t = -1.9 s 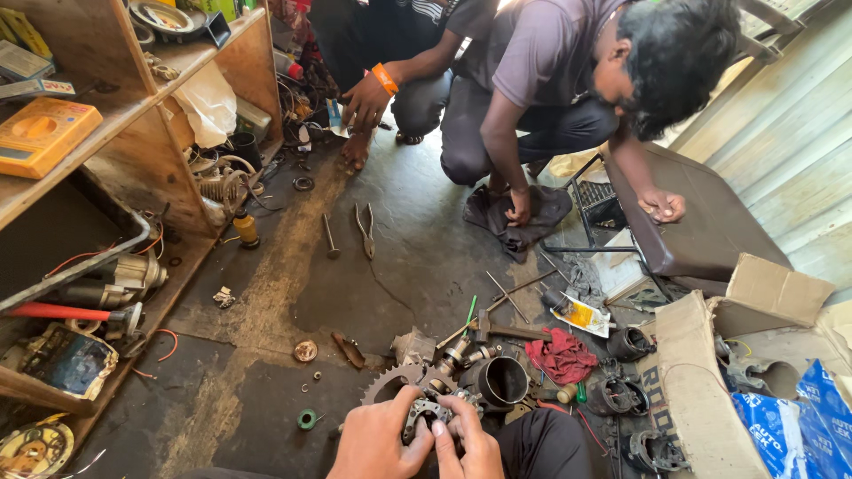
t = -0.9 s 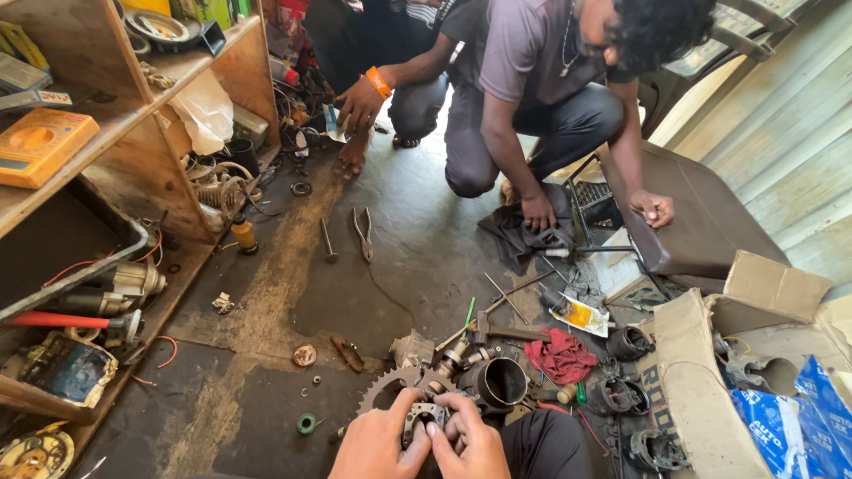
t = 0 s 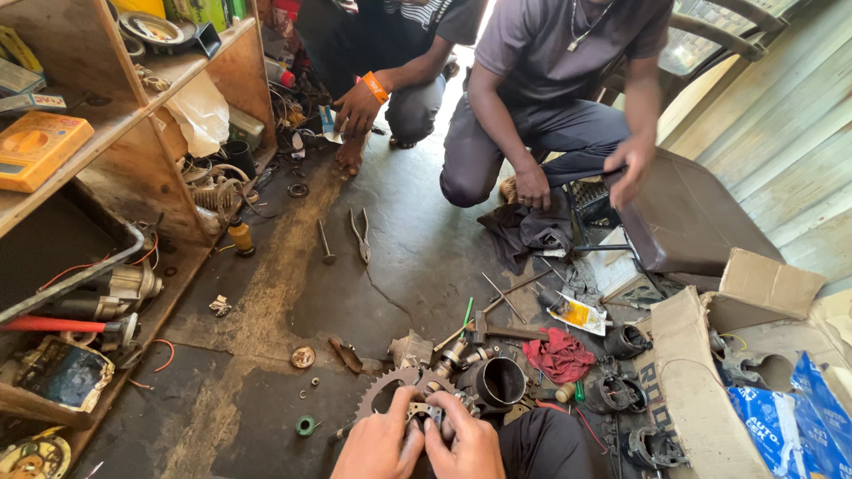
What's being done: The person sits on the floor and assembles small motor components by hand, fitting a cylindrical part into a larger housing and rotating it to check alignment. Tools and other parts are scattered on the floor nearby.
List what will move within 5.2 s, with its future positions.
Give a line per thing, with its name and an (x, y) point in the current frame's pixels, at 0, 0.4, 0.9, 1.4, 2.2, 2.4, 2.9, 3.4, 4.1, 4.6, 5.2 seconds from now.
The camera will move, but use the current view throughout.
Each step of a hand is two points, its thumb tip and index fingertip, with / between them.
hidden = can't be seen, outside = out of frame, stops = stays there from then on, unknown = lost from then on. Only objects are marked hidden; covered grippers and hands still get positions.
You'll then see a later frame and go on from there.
left hand: (417, 429)/(412, 392) (416, 429)/(409, 386) (419, 428)/(411, 386) (416, 433)/(403, 386) (414, 424)/(413, 394) (419, 429)/(411, 395) (424, 438)/(423, 396) (423, 437)/(423, 401) (421, 431)/(426, 397) (400, 424)/(417, 391) (399, 419)/(409, 398)
right hand: (430, 423)/(432, 399) (425, 423)/(429, 400) (426, 422)/(429, 397) (424, 425)/(426, 397) (426, 426)/(431, 398) (430, 430)/(431, 403) (435, 427)/(436, 403) (437, 428)/(440, 408) (440, 428)/(442, 402) (453, 424)/(447, 402) (438, 441)/(437, 416)

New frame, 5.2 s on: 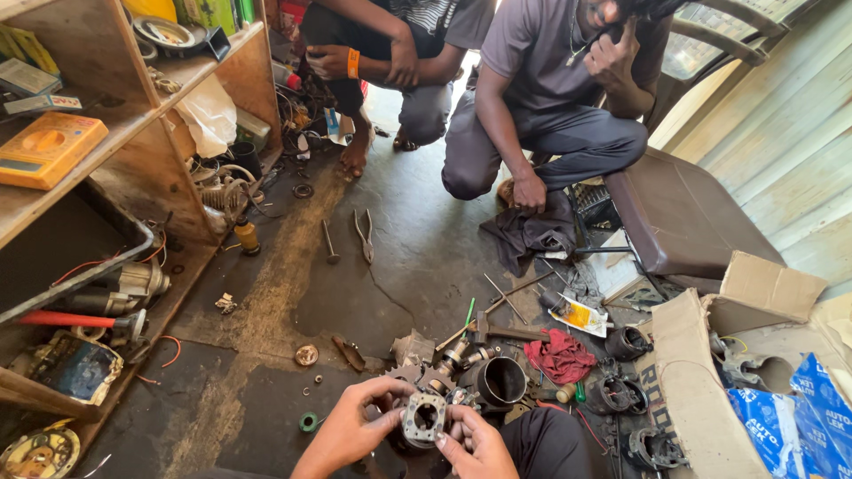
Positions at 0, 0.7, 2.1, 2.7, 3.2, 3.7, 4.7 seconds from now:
left hand: (401, 417)/(411, 396) (405, 413)/(418, 377) (424, 455)/(426, 394) (424, 444)/(427, 390) (425, 447)/(426, 393) (425, 443)/(425, 390) (423, 456)/(428, 396)
right hand: (440, 440)/(439, 415) (442, 426)/(439, 415) (433, 449)/(432, 428) (429, 444)/(426, 422) (430, 444)/(427, 427) (429, 439)/(428, 419) (427, 448)/(428, 431)

